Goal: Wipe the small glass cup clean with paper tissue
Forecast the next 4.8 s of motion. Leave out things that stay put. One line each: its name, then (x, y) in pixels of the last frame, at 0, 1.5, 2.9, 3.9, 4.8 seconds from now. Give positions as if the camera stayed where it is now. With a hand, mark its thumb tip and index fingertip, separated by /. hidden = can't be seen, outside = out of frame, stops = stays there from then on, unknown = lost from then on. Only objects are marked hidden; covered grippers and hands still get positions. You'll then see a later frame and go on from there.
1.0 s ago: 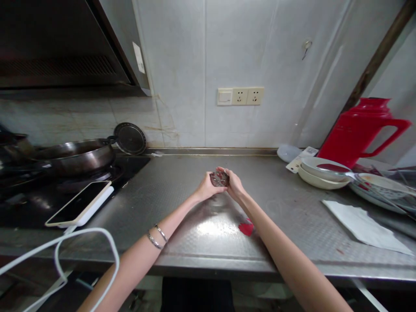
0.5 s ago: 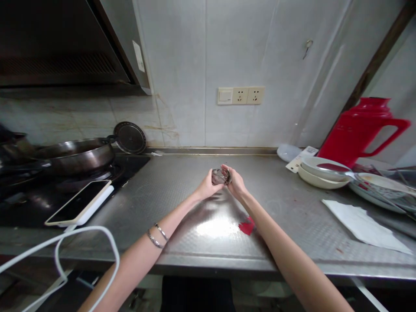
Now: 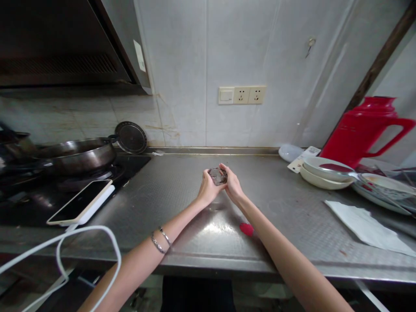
left hand: (229, 186)/(212, 171) (231, 184)/(224, 174) (230, 186)/(214, 169) (230, 188)/(220, 169) (230, 190)/(224, 172)

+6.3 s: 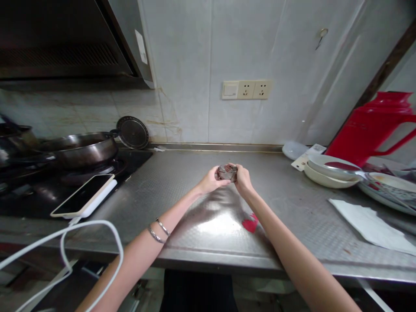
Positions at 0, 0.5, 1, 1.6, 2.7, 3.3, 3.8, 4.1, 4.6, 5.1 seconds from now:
small faceted glass cup: (227, 173) (221, 172) (226, 174) (221, 173) (225, 174) (215, 169) (208, 164) (211, 165) (215, 170) (226, 170)
small folded white tissue: hidden hidden hidden hidden hidden (226, 175) (222, 178) (218, 186) stops
left hand: (233, 184)/(227, 171) (230, 182)/(217, 169) (232, 186)/(227, 169) (232, 186)/(216, 167) (233, 186)/(225, 169) (224, 179)/(211, 167) (216, 171)/(206, 162) (217, 175)/(209, 162) (220, 183)/(216, 165) (231, 183)/(227, 165)
right hand: (235, 166)/(227, 164) (231, 166)/(222, 166) (234, 167)/(226, 165) (230, 168)/(222, 167) (232, 166)/(224, 166) (227, 166)/(219, 167) (225, 168)/(225, 179) (221, 174)/(220, 174) (220, 177)/(221, 163) (231, 177)/(231, 160)

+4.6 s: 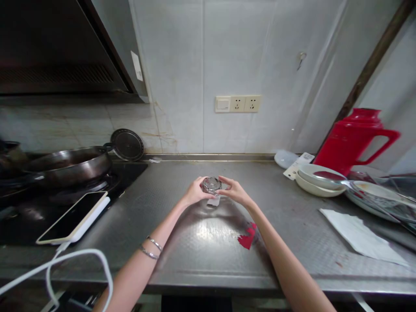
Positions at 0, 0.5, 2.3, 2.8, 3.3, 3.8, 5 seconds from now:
small faceted glass cup: (211, 185) (221, 185) (306, 205) (306, 206) (305, 207) stops
left hand: (216, 199)/(211, 179) (227, 197)/(222, 179) unknown
right hand: (216, 192)/(217, 176) (226, 192)/(226, 174) (319, 215)/(312, 193) (320, 216)/(313, 194) (320, 215)/(312, 194) (317, 188)/(331, 168) (233, 199)/(232, 184)

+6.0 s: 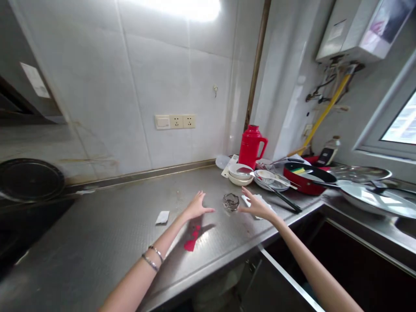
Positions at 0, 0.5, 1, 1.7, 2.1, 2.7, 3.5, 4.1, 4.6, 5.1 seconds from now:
small faceted glass cup: (231, 202) (231, 201) (231, 201) (230, 200) (210, 196) (137, 208) (84, 238) (73, 246) stops
right hand: (240, 209)/(240, 187) (241, 210)/(240, 188) (238, 210)/(235, 188) (235, 209)/(233, 188) (216, 206)/(216, 183) (141, 218)/(145, 189) (89, 250)/(100, 212) (79, 257)/(89, 218) stops

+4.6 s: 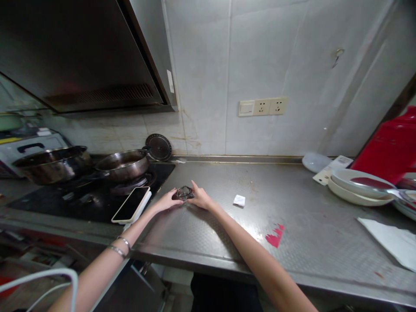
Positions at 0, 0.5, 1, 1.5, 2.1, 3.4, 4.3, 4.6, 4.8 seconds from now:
small folded white tissue: (239, 201) (239, 201) (239, 201) (239, 200) (233, 201) (184, 207) (184, 203) stops
left hand: (183, 202)/(181, 190) (183, 202)/(182, 191) (183, 203)/(178, 186) (201, 210)/(200, 200) (216, 209)/(214, 199) (176, 206)/(174, 201) (185, 210)/(173, 193) (186, 204)/(176, 191) (188, 203)/(178, 190)
right hand: (186, 202)/(190, 179) (187, 202)/(191, 180) (197, 198)/(196, 183) (241, 205)/(237, 199) (239, 195)/(235, 195) (193, 203)/(188, 202) (196, 199)/(192, 190) (193, 204)/(188, 187) (188, 205)/(185, 187)

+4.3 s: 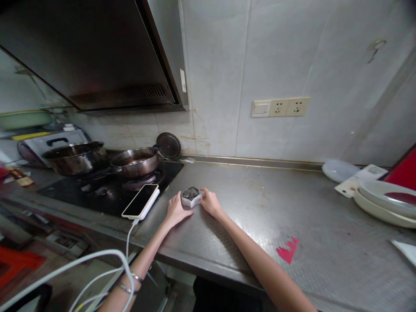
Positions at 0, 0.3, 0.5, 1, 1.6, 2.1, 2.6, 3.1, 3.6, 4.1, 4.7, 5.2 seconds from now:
small faceted glass cup: (190, 195) (191, 194) (191, 193) (191, 193) (205, 188) (254, 193) (260, 200) (261, 201) (261, 200) (259, 200) (263, 203) (263, 203)
small folded white tissue: (191, 203) (193, 201) (193, 200) (192, 200) (205, 195) (254, 201) (261, 208) (261, 208) (261, 208) (265, 209) (264, 194) (264, 194)
left hand: (191, 210)/(181, 192) (193, 205)/(183, 191) (195, 204)/(186, 189) (191, 204)/(189, 190) (203, 198)/(204, 186) (254, 205)/(252, 191) (260, 211)/(259, 197) (260, 213)/(258, 197) (260, 213)/(258, 197) (260, 214)/(254, 195) (250, 188)/(247, 185) (262, 194)/(262, 195)
right hand: (203, 200)/(199, 190) (200, 205)/(196, 188) (195, 206)/(193, 187) (196, 203)/(192, 189) (209, 197)/(206, 185) (260, 204)/(255, 190) (268, 209)/(262, 195) (267, 210)/(261, 196) (266, 211)/(261, 195) (272, 211)/(269, 202) (271, 195)/(273, 199) (268, 195)/(265, 189)

